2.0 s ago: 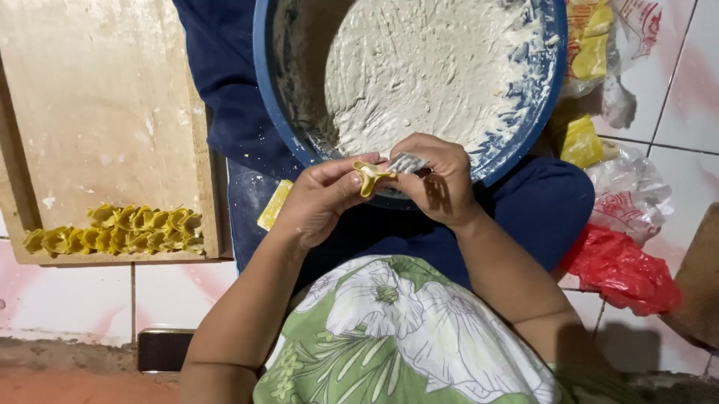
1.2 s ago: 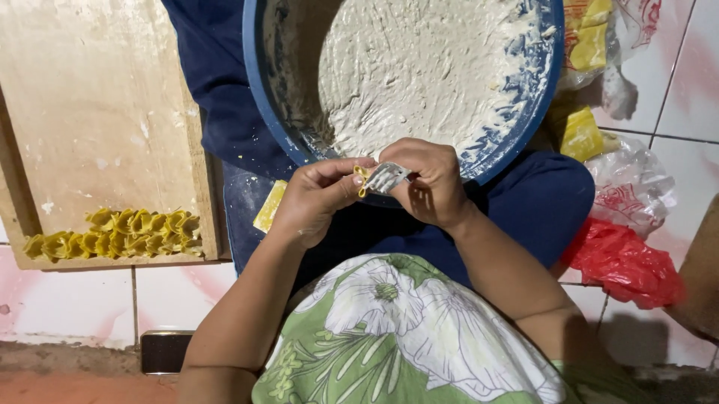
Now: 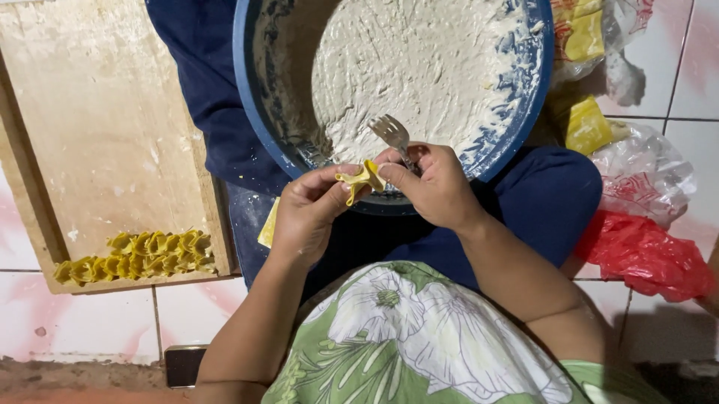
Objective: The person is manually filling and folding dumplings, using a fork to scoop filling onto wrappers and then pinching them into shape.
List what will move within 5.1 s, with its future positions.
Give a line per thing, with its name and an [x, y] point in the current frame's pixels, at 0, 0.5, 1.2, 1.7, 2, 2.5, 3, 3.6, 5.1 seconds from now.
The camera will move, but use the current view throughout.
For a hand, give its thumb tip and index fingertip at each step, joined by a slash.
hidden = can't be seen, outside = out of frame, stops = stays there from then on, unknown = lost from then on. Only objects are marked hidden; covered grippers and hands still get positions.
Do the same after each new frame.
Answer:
metal fork: [399, 141] [376, 157] [368, 162] [366, 167] [390, 148] [396, 133] [379, 137] [381, 135] [398, 150]
yellow dumpling wrapper: [361, 181] [364, 171] [358, 176] [357, 179] [361, 171] [365, 166] [263, 168] [97, 243] hidden
yellow dumpling wrapper: [270, 224] [270, 224] [270, 224] [270, 224] [270, 224] [270, 224] [270, 224] [270, 224] [294, 222]
left hand: [354, 182]/[351, 164] [357, 181]/[354, 163] [352, 172]/[346, 164] [357, 176]/[349, 171] [357, 178]/[349, 171] [362, 184]/[379, 176] [266, 180]/[273, 168] [100, 241]/[90, 237] [314, 252]/[306, 244]
right hand: [376, 165]/[375, 163] [365, 181]/[371, 161] [369, 177]/[366, 157] [370, 168]/[360, 165] [381, 166]/[375, 161] [381, 167]/[377, 149] [383, 154]/[375, 139] [381, 153]/[381, 146] [417, 154]/[410, 155]

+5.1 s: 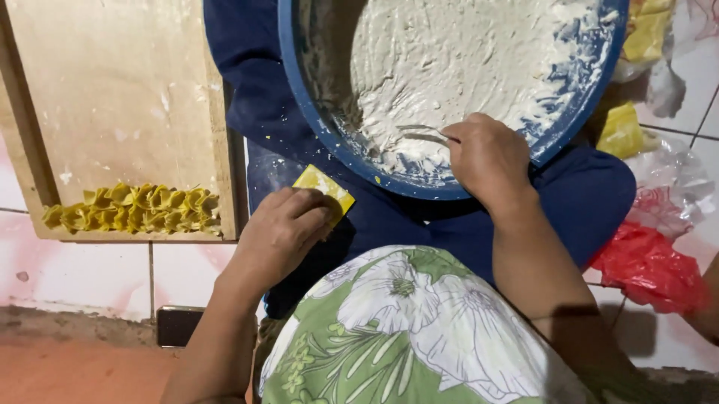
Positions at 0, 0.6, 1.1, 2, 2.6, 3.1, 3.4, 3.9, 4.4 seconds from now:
metal fork: [433, 132] [424, 149] [425, 143] [425, 151] [409, 156] [406, 131] [385, 138] stops
yellow dumpling wrapper: [325, 195] [296, 182] [320, 166] [316, 162] [317, 162] [321, 142] [355, 139] [341, 134] [325, 116]
left hand: [337, 229]/[331, 219] [263, 170]/[276, 172] [296, 153]/[308, 145] [290, 147]/[304, 135] [289, 147]/[302, 139] [290, 129]/[308, 115] [320, 123]/[346, 103] [300, 119]/[328, 100] [285, 111]/[306, 82]
right hand: [453, 138]/[445, 139] [449, 152]/[439, 158] [444, 150]/[438, 154] [443, 152]/[434, 154] [425, 157]/[418, 161] [425, 143]/[413, 133] [406, 148]/[400, 140] [408, 143]/[402, 139] [414, 142]/[403, 139]

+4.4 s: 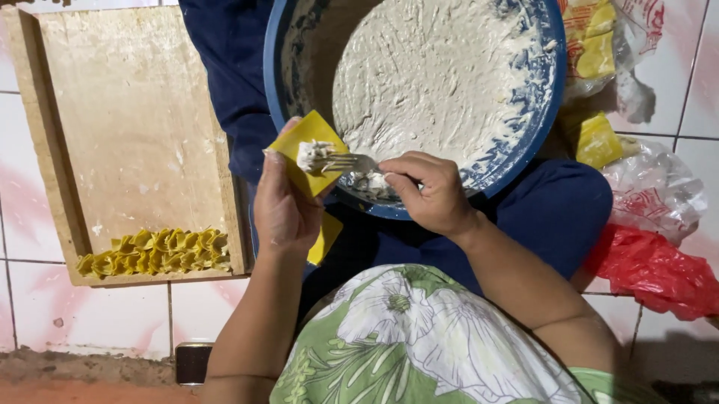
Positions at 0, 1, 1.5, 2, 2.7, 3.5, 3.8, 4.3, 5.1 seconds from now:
metal fork: [359, 164] [386, 182] [405, 178] [415, 186] [415, 190] [411, 185] [433, 155] [441, 145] [401, 129]
yellow dumpling wrapper: [309, 153] [362, 189] [365, 189] [380, 184] [382, 184] [373, 179] [373, 174] [386, 174] [385, 133]
left hand: [273, 151]/[292, 126] [345, 163]/[377, 159] [347, 161]/[375, 159] [376, 177]/[378, 158] [374, 180]/[377, 164] [362, 176]/[365, 164] [354, 174]/[360, 155] [374, 175]/[372, 155] [379, 152]/[381, 130]
right hand: [387, 167]/[376, 165] [384, 175]/[381, 174] [393, 175]/[385, 175] [388, 175]/[386, 174] [407, 161]/[396, 168] [398, 176]/[386, 166] [403, 167]/[397, 162] [404, 168]/[401, 165] [394, 142]/[393, 136]

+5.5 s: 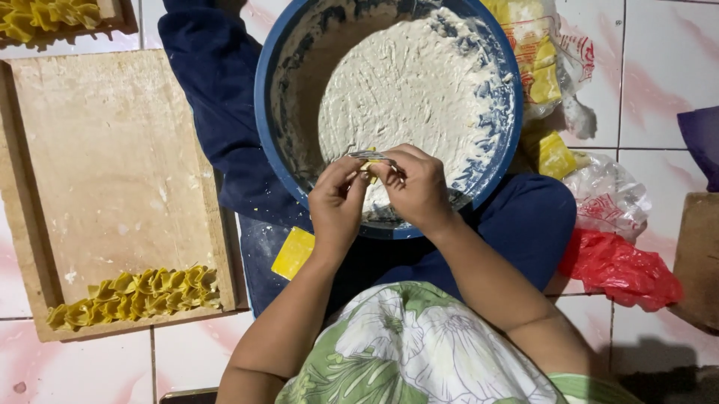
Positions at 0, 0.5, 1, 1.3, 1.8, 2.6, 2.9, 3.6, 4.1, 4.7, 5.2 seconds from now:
metal fork: [380, 158] [391, 159] [417, 145] [419, 142] [404, 147] [377, 158] [378, 158] [368, 159] [376, 182] [370, 187] [376, 185]
yellow dumpling wrapper: [370, 166] [372, 168] [378, 171] [382, 180] [344, 179] [64, 285] [84, 286] hidden hidden hidden hidden
flour-dusted yellow dumpling wrapper: [294, 254] [294, 254] [294, 254] [294, 254] [294, 254] [294, 254] [294, 254] [294, 254] [299, 251] [283, 225] [299, 215]
left hand: [365, 174]/[361, 158] [365, 171]/[359, 157] [374, 180]/[367, 155] [376, 188]/[392, 170] [341, 190]/[351, 179] [63, 286]/[54, 281] [77, 305]/[88, 303] [186, 247]/[182, 236] [320, 276]/[319, 272] [251, 229]/[256, 227] [273, 223]/[280, 211]
right hand: [375, 162]/[377, 166] [381, 170]/[379, 160] [392, 163]/[391, 149] [389, 163]/[392, 157] [389, 164]/[388, 159] [378, 173]/[386, 183] [377, 173]/[381, 179] [383, 171]/[376, 164] [392, 184]/[383, 183] [390, 188]/[385, 194] [396, 188]/[391, 196]

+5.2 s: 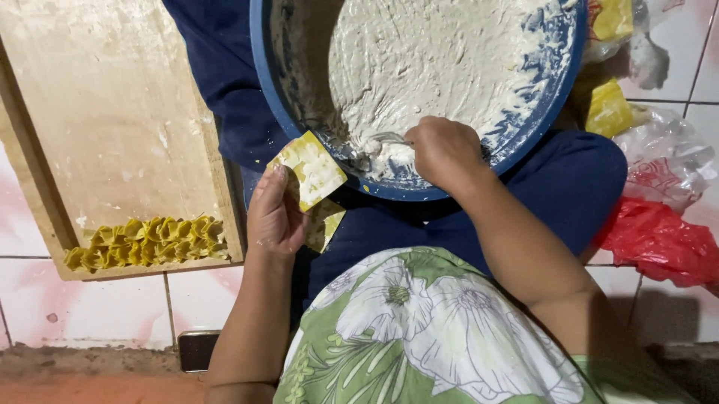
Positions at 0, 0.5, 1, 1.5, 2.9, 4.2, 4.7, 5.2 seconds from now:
metal fork: [395, 138] [397, 155] [370, 131] [365, 134] [396, 156] [405, 157] [427, 115] [424, 112]
flour-dusted yellow dumpling wrapper: [307, 171] [305, 167] [323, 142] [320, 133] [363, 176] [373, 164] [375, 152] [376, 153]
left hand: [281, 177]/[288, 163] [282, 163]/[291, 142] [297, 135]/[306, 112] [285, 129]/[306, 119] [351, 131]/[385, 130] [376, 160]/[375, 146] [363, 151]/[367, 133] [365, 152]/[366, 138]
right hand: [419, 143]/[412, 151] [418, 153]/[409, 152] [398, 144]/[387, 131] [387, 139]/[380, 133] [381, 163]/[383, 158] [386, 153]/[383, 151] [412, 123]/[412, 133] [399, 135]/[398, 137]

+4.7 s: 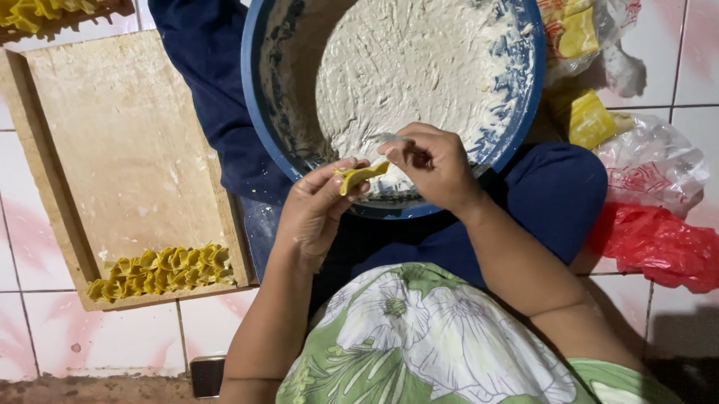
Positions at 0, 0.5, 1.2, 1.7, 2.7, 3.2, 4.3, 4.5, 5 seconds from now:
metal fork: [399, 139] [396, 136] [381, 158] [382, 160] [393, 139] [391, 136] [376, 141] [377, 142] [373, 146]
flour-dusted yellow dumpling wrapper: [361, 175] [362, 175] [370, 168] [370, 169] [364, 171] [374, 180] [91, 272] [94, 266] [111, 263]
left hand: [346, 175]/[350, 158] [348, 176]/[350, 163] [365, 180]/[365, 157] [369, 183]/[367, 158] [361, 181]/[353, 151] [368, 194]/[382, 187] [87, 269]/[83, 268] [92, 265]/[84, 263] [105, 290]/[111, 279]
right hand: [386, 148]/[388, 156] [376, 158]/[375, 160] [376, 176]/[379, 175] [380, 160]/[383, 175] [381, 164]/[376, 160] [376, 165]/[373, 156] [381, 154]/[375, 146] [381, 156]/[377, 149] [376, 158]/[373, 154]

